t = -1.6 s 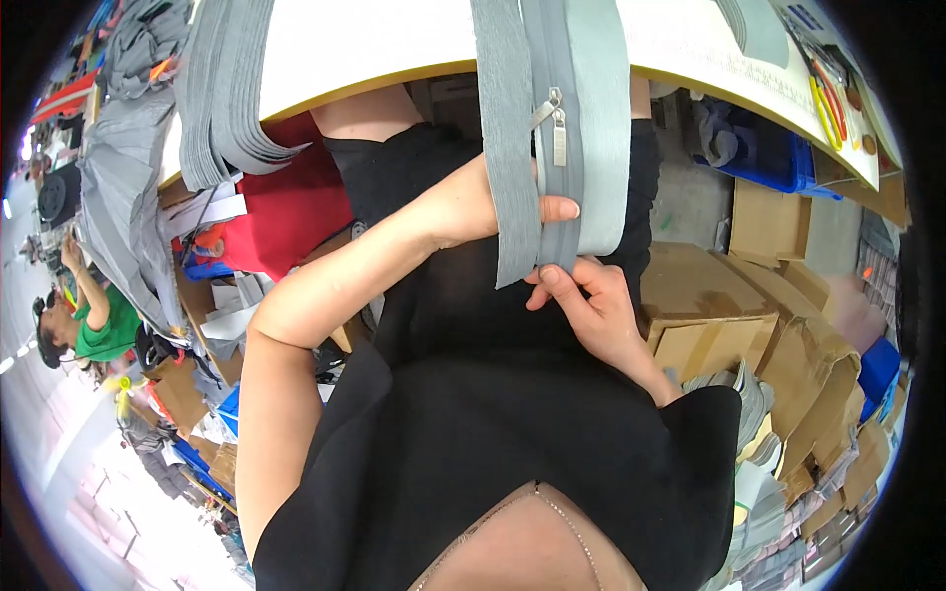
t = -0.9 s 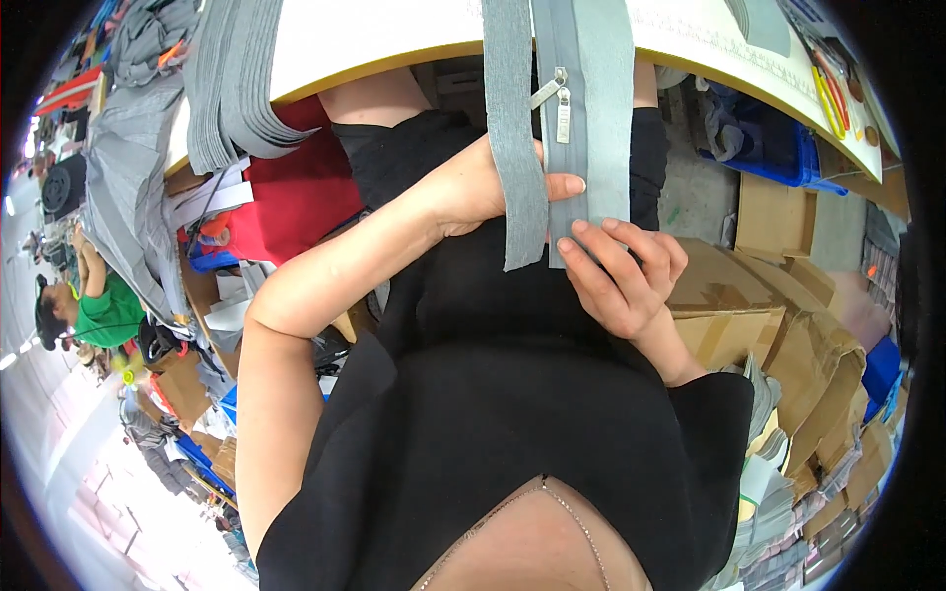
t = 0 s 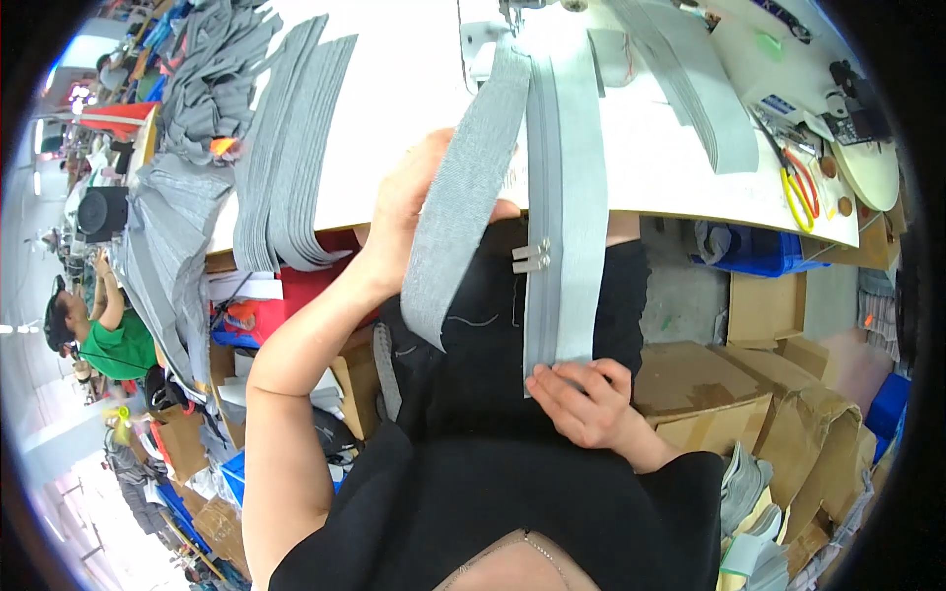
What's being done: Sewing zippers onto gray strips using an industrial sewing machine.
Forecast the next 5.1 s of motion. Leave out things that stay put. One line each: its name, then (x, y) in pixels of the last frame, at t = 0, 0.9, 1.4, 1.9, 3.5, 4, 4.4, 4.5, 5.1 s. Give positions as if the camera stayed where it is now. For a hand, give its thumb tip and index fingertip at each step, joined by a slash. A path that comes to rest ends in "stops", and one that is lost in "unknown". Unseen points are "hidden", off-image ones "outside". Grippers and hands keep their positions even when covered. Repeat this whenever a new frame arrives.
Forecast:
gray zipper panel with fabric strips: (547, 207) (553, 181) (551, 173) (548, 158) (549, 134) (547, 122) stops
left hand: (501, 203)/(497, 165) (497, 89)/(520, 78) (505, 95)/(530, 77) (507, 86)/(518, 69) (514, 93)/(536, 74) (509, 82)/(526, 66) (515, 91)/(530, 74) (510, 92)/(532, 76) (499, 94)/(531, 71)
right hand: (546, 393)/(538, 383) (534, 382)/(526, 378) (535, 378)/(523, 369) (533, 351)/(521, 338) (541, 286)/(526, 269) (537, 254)/(530, 232) unknown

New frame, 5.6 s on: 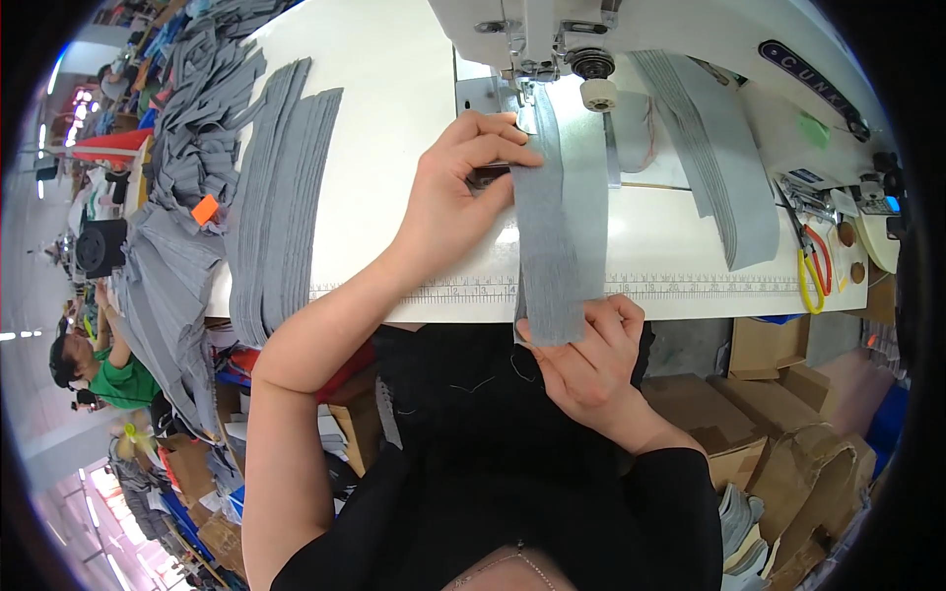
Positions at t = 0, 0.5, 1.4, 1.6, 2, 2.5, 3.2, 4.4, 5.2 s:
left hand: (516, 175)/(536, 156) (512, 230)/(535, 221) (465, 139)/(451, 144) (470, 139)/(455, 144) (480, 143)/(464, 146) (546, 262)/(560, 231) (502, 201)/(510, 193) (525, 256)/(555, 238) (530, 265)/(554, 247)
right hand: (537, 340)/(531, 325) (537, 346)/(534, 332) (554, 209)/(527, 176) (539, 215)/(519, 184) (548, 203)/(569, 182) (584, 222)/(577, 188) (583, 225)/(556, 188) (587, 208)/(575, 185) (560, 114)/(580, 110)

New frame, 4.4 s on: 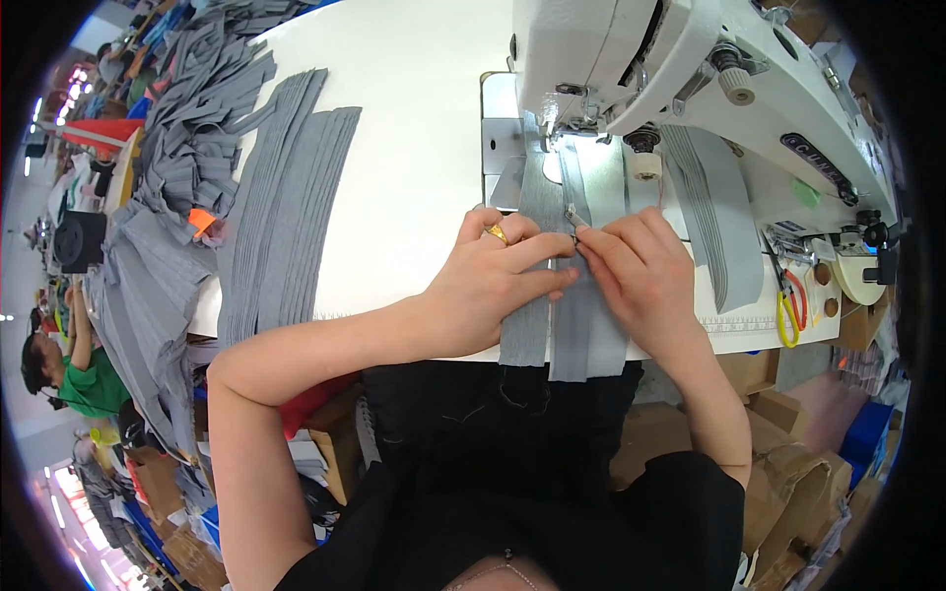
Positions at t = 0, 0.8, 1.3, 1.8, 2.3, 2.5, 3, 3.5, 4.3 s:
left hand: (534, 296)/(565, 280) (539, 304)/(563, 289) (537, 302)/(566, 289) (533, 240)/(561, 230) (547, 319)/(569, 307) (559, 342)/(569, 331) (575, 335)/(570, 324) (500, 213)/(511, 198) (513, 211)/(525, 192)
right hand: (595, 253)/(589, 232) (574, 160)/(592, 157) (596, 137)/(610, 130) (567, 378)/(565, 352) (578, 359)/(586, 350) (581, 358)/(592, 346) (592, 338)/(607, 329) (574, 378)/(573, 369) (551, 377)/(548, 370)

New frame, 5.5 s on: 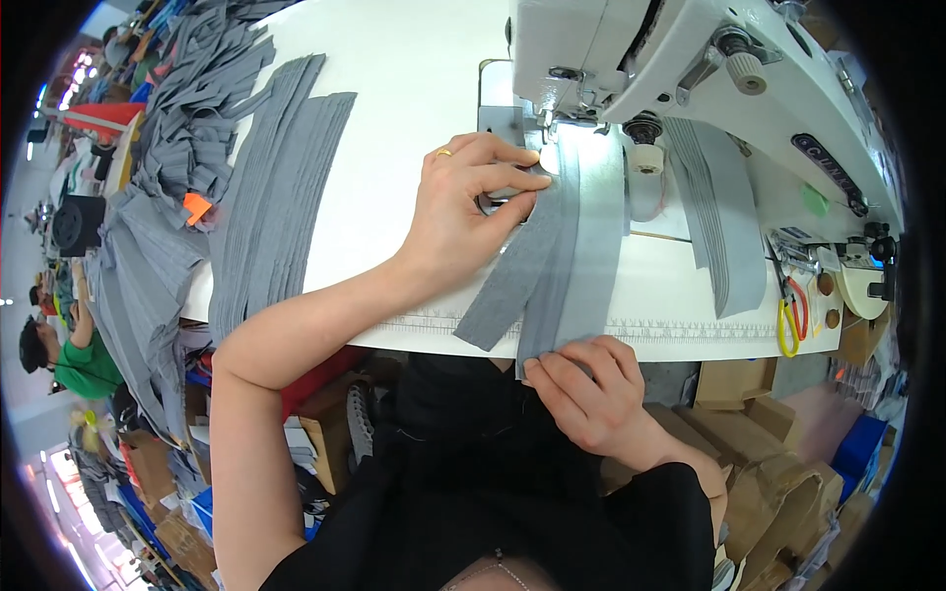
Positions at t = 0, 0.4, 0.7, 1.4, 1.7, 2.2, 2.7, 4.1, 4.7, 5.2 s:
gray zipper panel with fabric strips: (565, 244) (571, 238) (570, 232) (576, 211) (576, 198) (579, 186) (582, 166) (581, 141) (505, 16) (493, 45)
left hand: (529, 201)/(541, 189) (513, 199)/(541, 182) (516, 203)/(547, 189) (512, 206)/(542, 189) (527, 207)/(551, 187) (522, 205)/(546, 189) (533, 207)/(549, 189) (525, 157)/(521, 153) (500, 94)/(520, 84) (442, 57)/(467, 55)
right hand: (545, 382)/(536, 365) (546, 363)/(546, 345) (548, 357)/(547, 334) (558, 311)/(555, 292) (561, 291)/(559, 272) (568, 264)/(562, 248) (570, 234)/(568, 224) (550, 214)/(575, 199) (589, 219)/(601, 195) (744, 245)/(747, 241)

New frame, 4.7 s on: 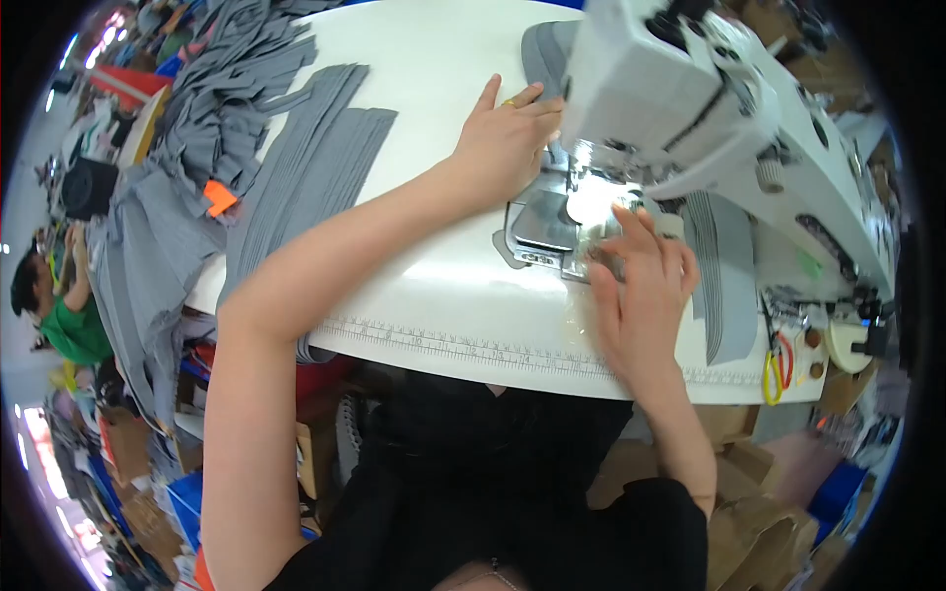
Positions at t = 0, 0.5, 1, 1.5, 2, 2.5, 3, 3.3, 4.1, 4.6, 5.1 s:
gray zipper panel with fabric strips: (547, 62) (538, 91) (530, 103) stops
light gray fabric strip: hidden (711, 281) (657, 391) (596, 363) (596, 325) (560, 381) (516, 363) (517, 432) (670, 429) (687, 452) (631, 485)
gray zipper: hidden hidden hidden hidden (291, 100) (335, 144) (485, 209) (481, 271) (605, 404) (624, 474) (630, 463)
left hand: (529, 135)/(549, 128) (483, 93)/(505, 93) (631, 305)/(626, 305) (619, 323)/(622, 307) (301, 100)/(306, 86) (406, 179)/(429, 169) (476, 244)/(484, 295) (464, 164)/(484, 179) (596, 406)/(613, 445) (651, 459)/(678, 436) (650, 451)/(655, 438)
right hand: (600, 266)/(613, 244) (736, 299)/(740, 295) (656, 385)/(666, 379) (650, 311)/(648, 303) (625, 271)/(624, 259) (601, 335)/(577, 288) (523, 347)/(513, 311) (519, 432)/(515, 402) (720, 415)/(734, 380) (704, 458)/(732, 413) (671, 478)/(704, 422)

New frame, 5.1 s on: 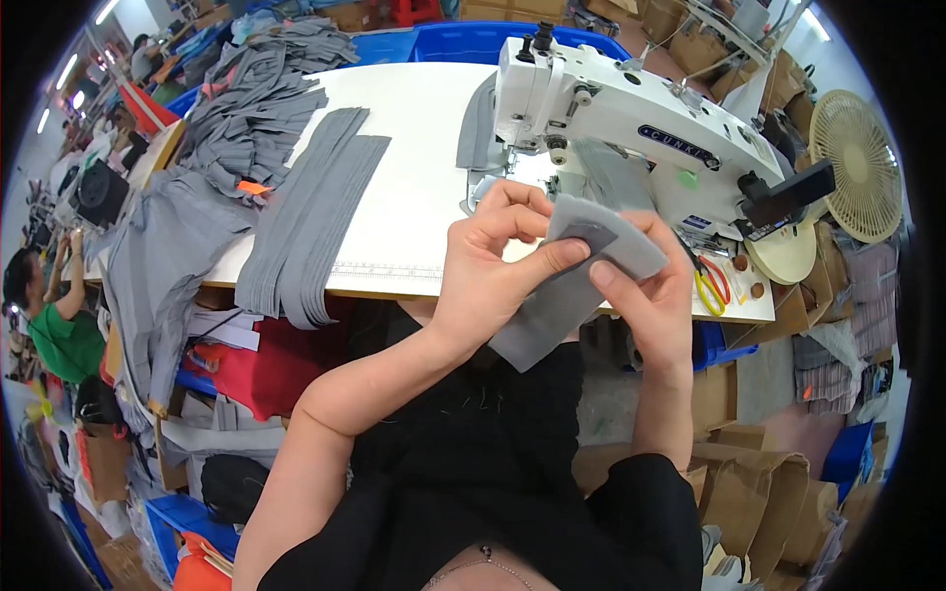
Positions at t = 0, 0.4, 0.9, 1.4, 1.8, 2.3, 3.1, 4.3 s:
light gray fabric strip: (579, 281) (582, 286) (587, 268) (581, 267) (554, 274) stops
gray zipper: (569, 259) (557, 277) (550, 267) (545, 268) (523, 272) stops
left hand: (577, 245)/(574, 231) (578, 253)/(574, 246) (565, 234)/(568, 220) (559, 235)/(562, 223) (527, 244)/(516, 212) (506, 238)/(498, 203) (506, 230)/(503, 197) (504, 248)/(517, 216)
right hand: (601, 257)/(603, 218) (588, 240)/(595, 234) (588, 229)/(598, 216) (587, 223)/(594, 212) (540, 217)/(550, 224) (529, 195)/(541, 190) (526, 185)/(543, 180) (538, 194)/(556, 188)

